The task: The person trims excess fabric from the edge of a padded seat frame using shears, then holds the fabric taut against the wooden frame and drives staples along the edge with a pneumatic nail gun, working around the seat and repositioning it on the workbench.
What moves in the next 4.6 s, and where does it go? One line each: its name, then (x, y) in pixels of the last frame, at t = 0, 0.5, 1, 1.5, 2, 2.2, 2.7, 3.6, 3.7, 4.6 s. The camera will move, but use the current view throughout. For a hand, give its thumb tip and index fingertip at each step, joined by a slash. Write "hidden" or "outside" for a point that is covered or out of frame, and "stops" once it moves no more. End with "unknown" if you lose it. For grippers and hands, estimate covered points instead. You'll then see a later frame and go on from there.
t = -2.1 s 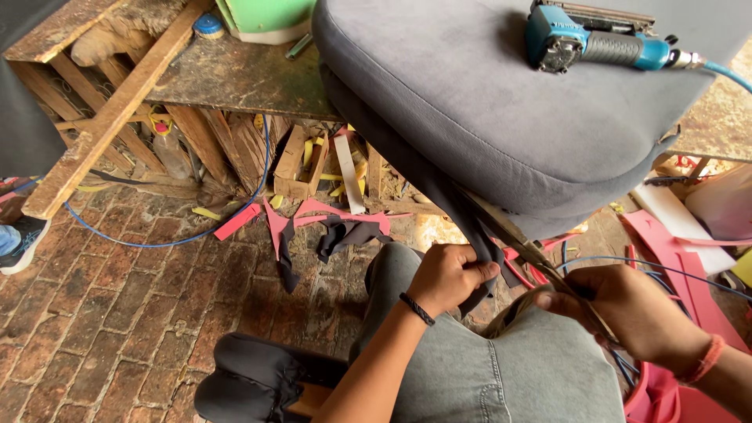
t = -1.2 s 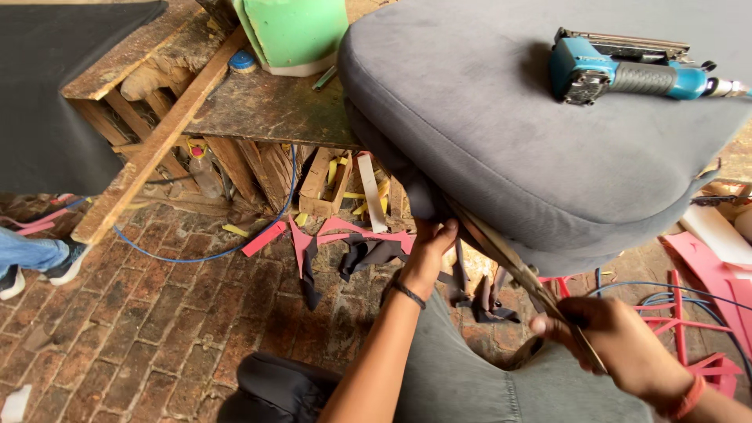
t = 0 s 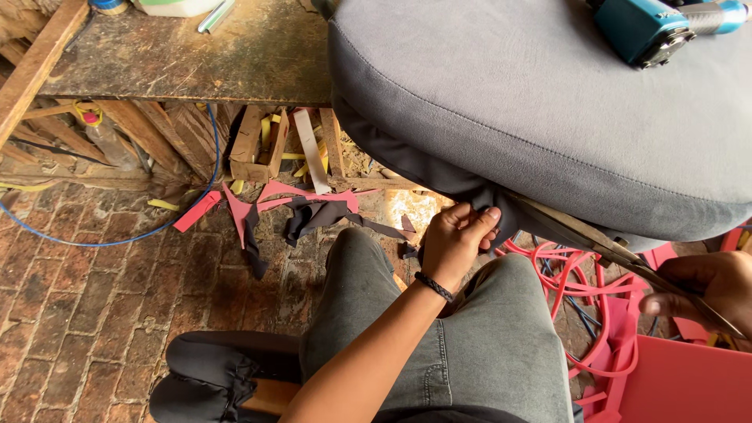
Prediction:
grey padded seat frame: (541, 94) (541, 94) (541, 94) (541, 94) (545, 67) (561, 39) (695, 54) (665, 80) stops
large metal shears: (617, 253) (594, 240) (530, 215) (437, 193) (514, 197) (556, 177) outside (667, 263) (658, 260) (648, 270)
long grey fabric offcut strip: (482, 200) (478, 201) (449, 204) (419, 200) (361, 155) (372, 146) (535, 180) (524, 184) stops
left hand: (496, 210)/(491, 226) (492, 216)/(477, 240) (474, 234)/(470, 243) (457, 261)/(449, 263) (377, 166)/(357, 156) (405, 140)/(369, 122) (552, 196)/(547, 193) (542, 195)/(537, 205) (541, 198)/(538, 206) (534, 202)/(534, 208)
right hand: (641, 305)/(655, 296) (622, 292)/(644, 286) (549, 264)/(570, 268) (436, 229)/(475, 256) (499, 259)/(524, 254) (537, 227)/(554, 219) outside (698, 321)/(714, 317) (681, 314)/(694, 309) (667, 324)/(693, 327)

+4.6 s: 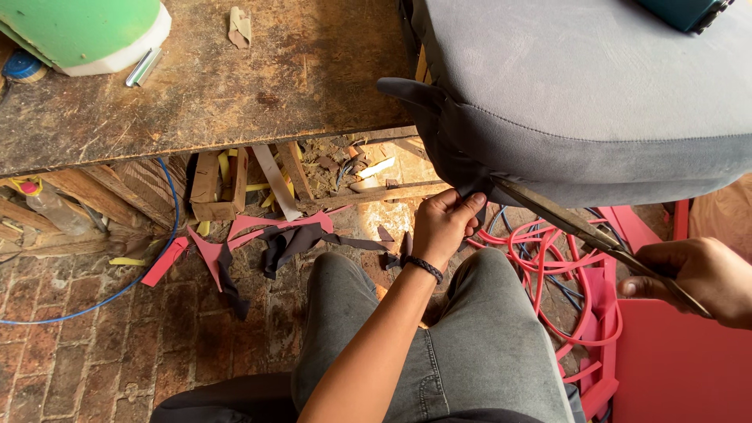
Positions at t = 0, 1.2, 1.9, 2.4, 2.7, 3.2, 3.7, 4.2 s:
grey padded seat frame: (582, 71) (582, 71) (582, 71) (582, 71) (607, 31) (720, 84) stops
large metal shears: (599, 240) (483, 225) (465, 222) (457, 254) (500, 265) (586, 282) (568, 256) (577, 256)
long grey fabric offcut strip: (468, 182) (434, 175) (425, 184) (413, 176) (452, 124) (586, 160) (564, 178) (568, 191)
left hand: (483, 196)/(484, 202) (440, 216)/(440, 215) (423, 218)/(415, 223) (397, 186)/(365, 148) (506, 190)/(478, 134) (592, 181)/(545, 117) (553, 174)/(555, 172) (560, 185)/(559, 189)
right hand: (624, 288)/(647, 285) (483, 256)/(508, 298) (458, 253)/(477, 283) (445, 305)/(454, 318) (486, 325)/(504, 321) (559, 330)/(569, 329) (555, 305)/(561, 301) (565, 302)/(565, 291)

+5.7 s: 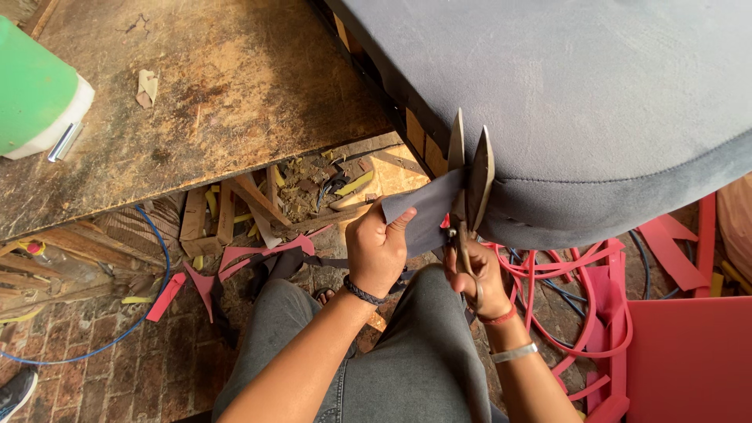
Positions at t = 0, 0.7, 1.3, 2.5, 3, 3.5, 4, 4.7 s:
large metal shears: (465, 211) (467, 231) (328, 260) (316, 284) stops
long grey fabric offcut strip: (421, 214) (411, 205) (224, 234) (269, 273) stops
left hand: (414, 206)/(410, 205) (375, 194)/(375, 197) (137, 251)/(106, 249) unknown
right hand: (459, 288)/(454, 273) (447, 302)/(462, 299) (328, 301)/(340, 323) (315, 326)/(326, 340) (312, 333)/(330, 347) (317, 330)/(330, 344) stops

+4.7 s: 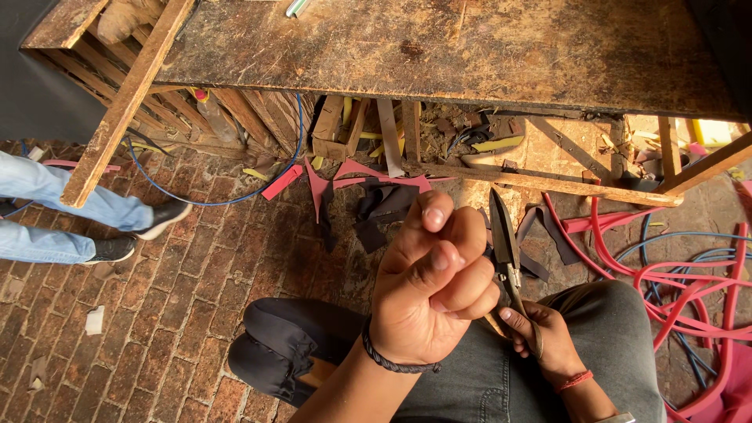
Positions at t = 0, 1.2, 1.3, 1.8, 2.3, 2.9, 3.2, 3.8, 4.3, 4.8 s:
large metal shears: (509, 268) (509, 270) (508, 269) (513, 250) (429, 49) (358, 26) stops
left hand: (437, 253)/(431, 237) (494, 298)/(495, 299) (496, 340)/(496, 337) outside unknown
right hand: (503, 310)/(506, 326) (504, 314)/(506, 327) (503, 315)/(504, 323) (500, 302)/(509, 315) (433, 87)/(448, 99) (398, 98)/(398, 72) outside outside outside outside

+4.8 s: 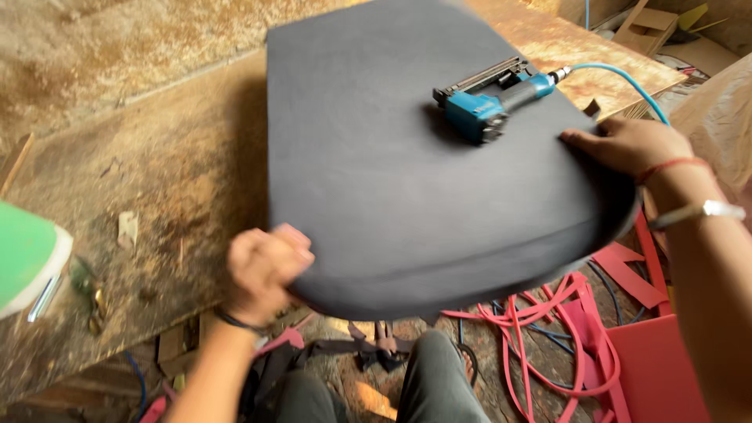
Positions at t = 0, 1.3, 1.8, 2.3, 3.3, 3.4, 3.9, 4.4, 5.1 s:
grey padded seat frame: (429, 165) (233, 156) stops
blue pneumatic nail gun: (491, 102) (491, 102) (491, 102) (491, 102) (491, 102) (491, 102) (329, 141) (392, 251) (363, 271)
left hand: (297, 264)/(305, 256) (304, 260)/(299, 242) (296, 223)/(280, 194) (294, 224)/(278, 196) (324, 226)/(270, 181) (324, 221)/(274, 179) (320, 236)/(281, 175) (318, 243)/(303, 174) (290, 290)/(290, 216)
right hand: (560, 138)/(597, 141) (320, 261)/(315, 233) (331, 261)/(331, 259) (337, 204)/(339, 212) (336, 210)/(339, 227) (298, 203)/(309, 202) (296, 170)/(328, 127) (369, 273)/(366, 251) (348, 291)/(352, 275)

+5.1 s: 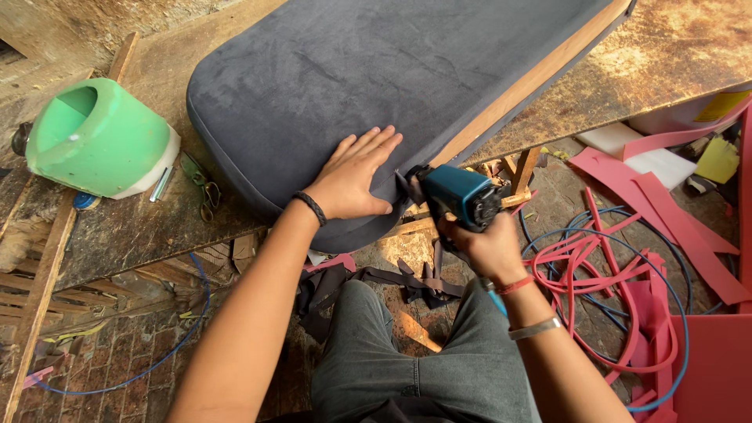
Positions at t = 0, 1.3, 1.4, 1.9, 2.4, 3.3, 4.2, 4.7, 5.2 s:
blue pneumatic nail gun: (458, 206) (394, 72) (394, 72) (394, 72) (391, 69) (429, 246) (417, 254) (425, 252) (432, 243)
left hand: (387, 211)/(397, 137) (406, 180)/(404, 177) (405, 174)/(406, 162) (409, 177)/(405, 124) (408, 174)/(397, 121) (417, 173)/(429, 95) (414, 172)/(431, 101) stops
right hand: (445, 221)/(449, 207) (408, 197)/(418, 178) (412, 178)/(421, 172) (411, 170)/(422, 164) (379, 104)/(382, 39) (424, 244)/(415, 229) (419, 252)/(407, 238) (421, 248)/(409, 236) (430, 238)/(417, 227)

